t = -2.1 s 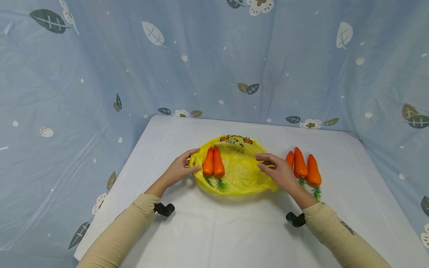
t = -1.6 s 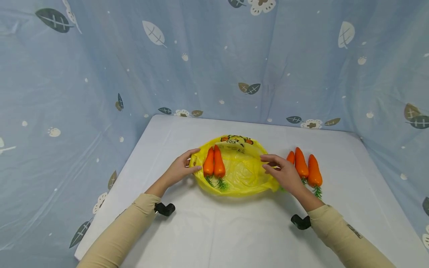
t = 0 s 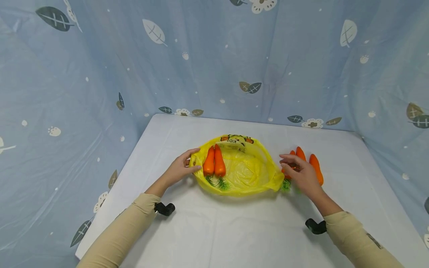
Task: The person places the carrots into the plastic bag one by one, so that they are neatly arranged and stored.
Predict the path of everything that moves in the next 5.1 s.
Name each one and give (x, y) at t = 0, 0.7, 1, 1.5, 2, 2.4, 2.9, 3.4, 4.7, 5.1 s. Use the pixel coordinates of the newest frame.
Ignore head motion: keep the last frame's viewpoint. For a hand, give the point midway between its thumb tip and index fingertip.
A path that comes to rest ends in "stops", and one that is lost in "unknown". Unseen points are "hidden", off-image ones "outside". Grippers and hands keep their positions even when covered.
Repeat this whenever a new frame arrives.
right hand: (281, 161) (293, 163) (297, 163) (305, 165) (311, 167) (314, 167) (319, 169) (319, 172) (322, 176) (322, 177)

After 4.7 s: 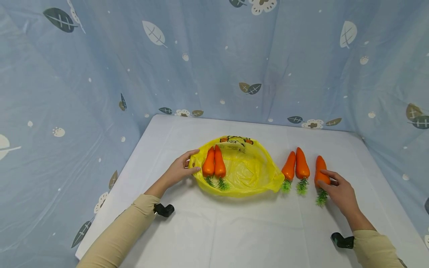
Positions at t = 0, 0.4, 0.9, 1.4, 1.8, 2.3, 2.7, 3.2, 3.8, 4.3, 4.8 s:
orange toy carrot: (321, 173) (321, 173) (318, 173) (319, 172) (317, 172) (315, 171) (315, 169) (313, 168) (310, 167) (306, 166) (303, 167)
right hand: (322, 177) (322, 178) (321, 177) (321, 176) (321, 175) (320, 174) (319, 174) (318, 173) (315, 173) (311, 172) (309, 173)

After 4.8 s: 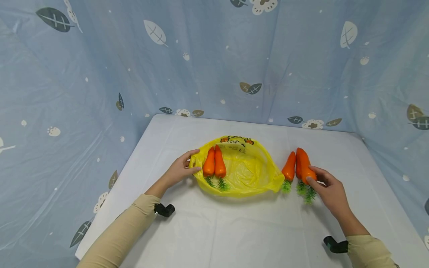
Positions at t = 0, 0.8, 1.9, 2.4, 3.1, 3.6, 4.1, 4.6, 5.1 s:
orange toy carrot: (307, 169) (301, 168) (294, 167) (292, 167) (285, 169) (281, 170) (275, 168) (270, 168) (265, 166)
right hand: (309, 173) (303, 173) (297, 174) (295, 174) (291, 175) (287, 176) (279, 173) (275, 170) (268, 169)

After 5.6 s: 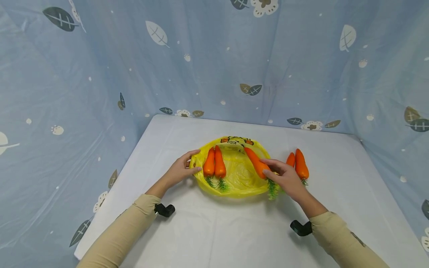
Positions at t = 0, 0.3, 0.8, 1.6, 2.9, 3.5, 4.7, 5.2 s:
orange toy carrot: (259, 165) (255, 164) (247, 162) (245, 160) (236, 160) (232, 163) stops
right hand: (261, 167) (257, 166) (248, 163) (246, 159) (234, 159) (230, 164) stops

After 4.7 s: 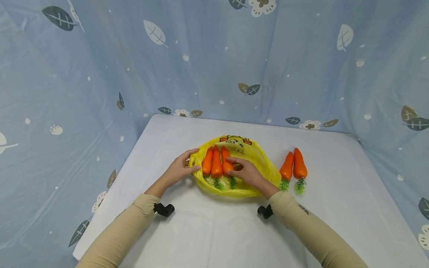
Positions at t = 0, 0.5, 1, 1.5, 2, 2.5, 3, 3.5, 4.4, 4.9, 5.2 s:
right hand: (225, 166) (228, 166) (232, 165) (236, 165) (242, 164) (249, 164) (255, 163) (261, 162) (271, 161) (276, 161) (280, 162)

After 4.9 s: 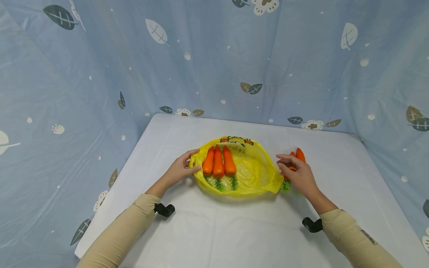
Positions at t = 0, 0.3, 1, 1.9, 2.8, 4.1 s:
orange toy carrot: (301, 156) (301, 156) (301, 156) (301, 156) (299, 162) (308, 165)
right hand: (277, 162) (282, 162) (292, 163) (304, 163) (302, 167) (310, 171)

